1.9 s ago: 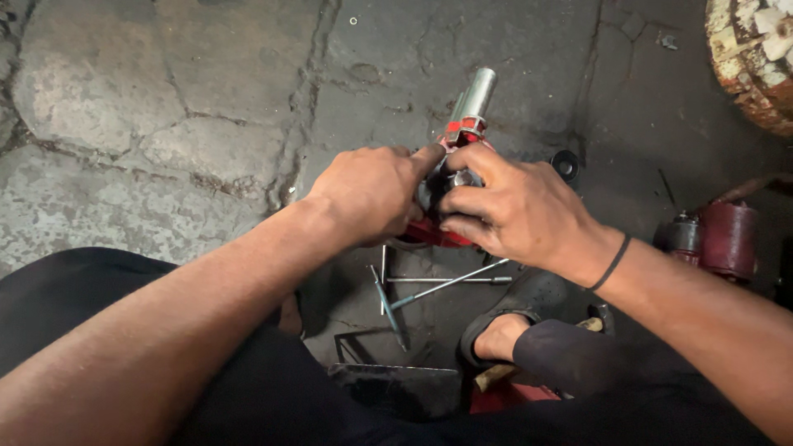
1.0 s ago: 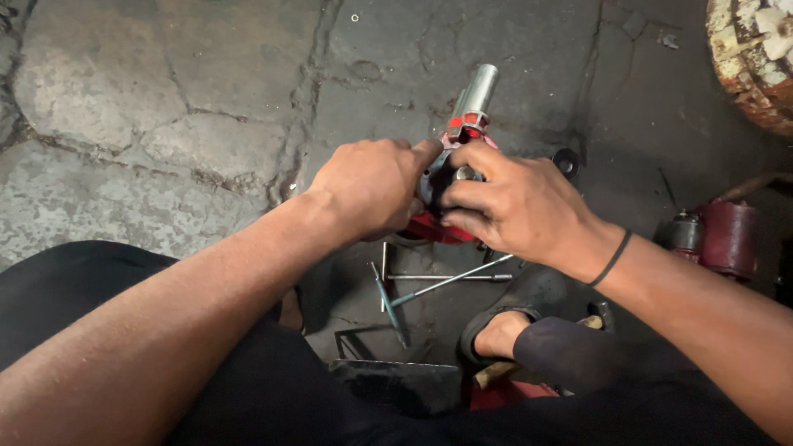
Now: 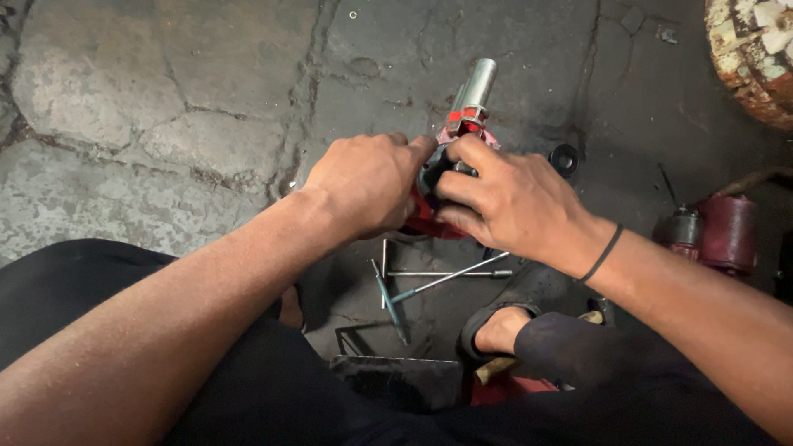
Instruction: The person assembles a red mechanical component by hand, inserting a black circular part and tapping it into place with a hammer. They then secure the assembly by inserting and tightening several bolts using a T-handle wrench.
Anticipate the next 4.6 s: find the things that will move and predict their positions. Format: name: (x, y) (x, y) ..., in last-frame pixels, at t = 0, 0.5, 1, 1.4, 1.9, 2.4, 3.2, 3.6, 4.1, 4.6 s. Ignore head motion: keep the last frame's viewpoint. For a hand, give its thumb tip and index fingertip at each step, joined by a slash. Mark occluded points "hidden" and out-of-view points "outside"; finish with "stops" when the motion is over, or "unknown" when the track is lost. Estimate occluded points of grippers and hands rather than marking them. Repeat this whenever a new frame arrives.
red mechanical assembly with black round cover: (446, 183) (447, 183) (461, 183) (463, 184) (461, 186) (458, 188) (460, 188) (452, 187) stops
small steel bolt: hidden hidden hidden hidden hidden hidden (511, 167) (542, 165) (529, 136) hidden
left hand: (404, 197)/(419, 151) (406, 197)/(417, 153) (435, 224)/(420, 157) (452, 222)/(436, 190) (445, 222)/(431, 199) (430, 237)/(448, 204) (441, 224)/(444, 203) (431, 237)/(412, 153) (446, 236)/(413, 151) (452, 235)/(401, 157)
right hand: (445, 220)/(450, 192) (439, 217)/(449, 198) (526, 114)/(531, 113) (509, 154)/(513, 136) (500, 170)/(510, 145) (500, 175)/(510, 145) (503, 185)/(506, 161) (552, 158)/(536, 136) (536, 113)/(526, 121) (468, 154)/(441, 140)

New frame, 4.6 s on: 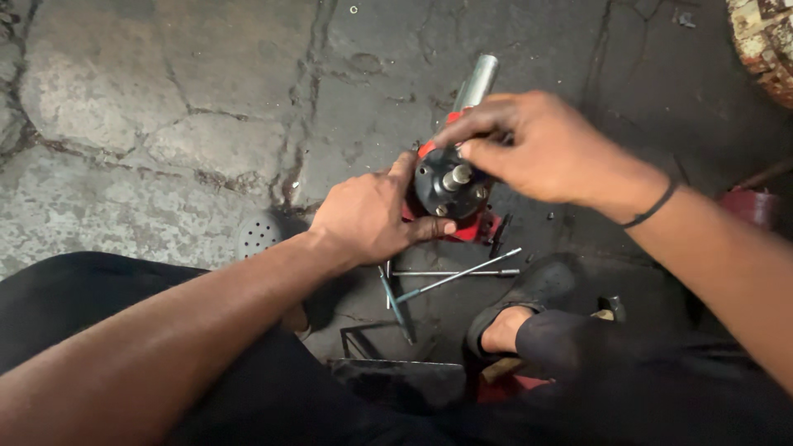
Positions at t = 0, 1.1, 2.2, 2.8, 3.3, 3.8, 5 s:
red mechanical assembly with black round cover: (455, 190) (435, 205) (430, 212) (461, 186) (460, 189) (460, 191) (454, 186)
left hand: (453, 235)/(401, 158) (456, 234)/(401, 168) (454, 230)/(396, 178) (442, 182)/(403, 156) (433, 176)/(420, 157) (421, 182)/(448, 159) (375, 192)/(386, 174)
right hand: (466, 154)/(439, 140) (422, 178)/(426, 167) (411, 161)/(439, 152) (505, 79)/(515, 108) (490, 119)/(520, 136) (496, 137)/(525, 141) (461, 281)/(474, 279)

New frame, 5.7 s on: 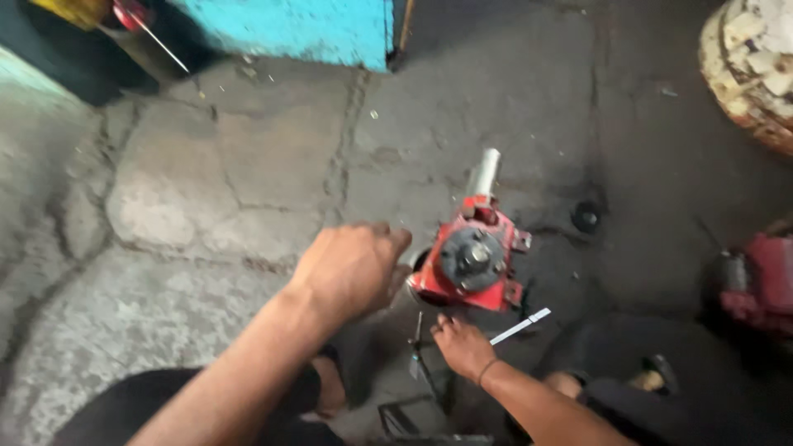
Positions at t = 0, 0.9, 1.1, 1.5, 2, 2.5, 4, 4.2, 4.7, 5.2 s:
steel T-handle socket wrench: hidden (758, 243) (711, 231) (729, 195) (663, 190) (678, 154) (715, 212) (641, 225) (646, 199) (639, 194)
red mechanical assembly with black round cover: (471, 263) (475, 272) (475, 270) (475, 274) (474, 272) (517, 349) stops
left hand: (400, 269)/(394, 248) (463, 299)/(475, 224) (463, 293)/(469, 227) (462, 298)/(466, 228) (457, 297)/(463, 228) (638, 274)/(780, 157) outside (716, 81)/(775, 120) (716, 60)/(719, 127) (699, 132)/(708, 161)
right hand: (443, 342)/(442, 338) (716, 254)/(724, 226) (671, 249)/(681, 216) (715, 204)/(737, 99) (634, 227)/(653, 190) (647, 214)/(658, 157) outside outside outside outside

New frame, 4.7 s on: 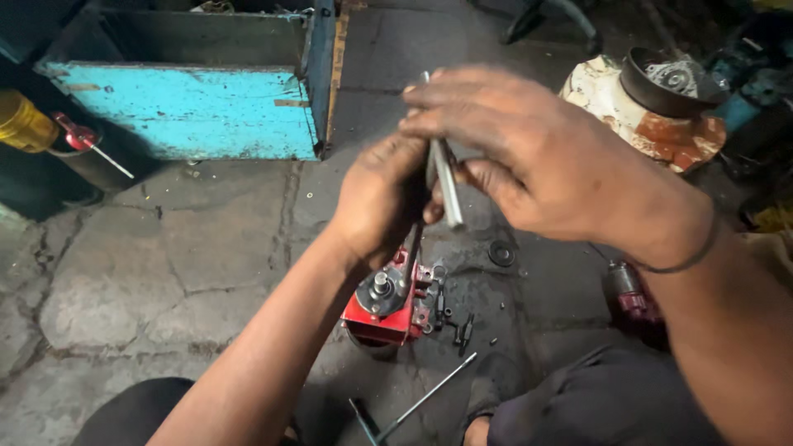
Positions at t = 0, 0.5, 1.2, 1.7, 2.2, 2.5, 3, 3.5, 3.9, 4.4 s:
steel T-handle socket wrench: (428, 192) (438, 197) (449, 206) (442, 216) (455, 212) (462, 217) (436, 208) (434, 208) (435, 205) (440, 214)
left hand: (422, 122)/(451, 153) (442, 156)/(461, 173) (453, 181)/(466, 194) (450, 186)/(465, 183) (464, 190)/(474, 199) (467, 195)/(473, 209) (445, 169)/(465, 188) (436, 165)/(455, 182) (436, 171)/(455, 181) (442, 183)/(457, 201)
right hand: (461, 168)/(407, 123) (456, 142)/(442, 96) (499, 166)/(449, 105) (474, 172)/(479, 135) (449, 136)/(454, 102) (467, 142)/(475, 97) (490, 167)/(473, 138) (480, 162)/(454, 141) (453, 165)/(449, 135) (455, 140)/(455, 98)

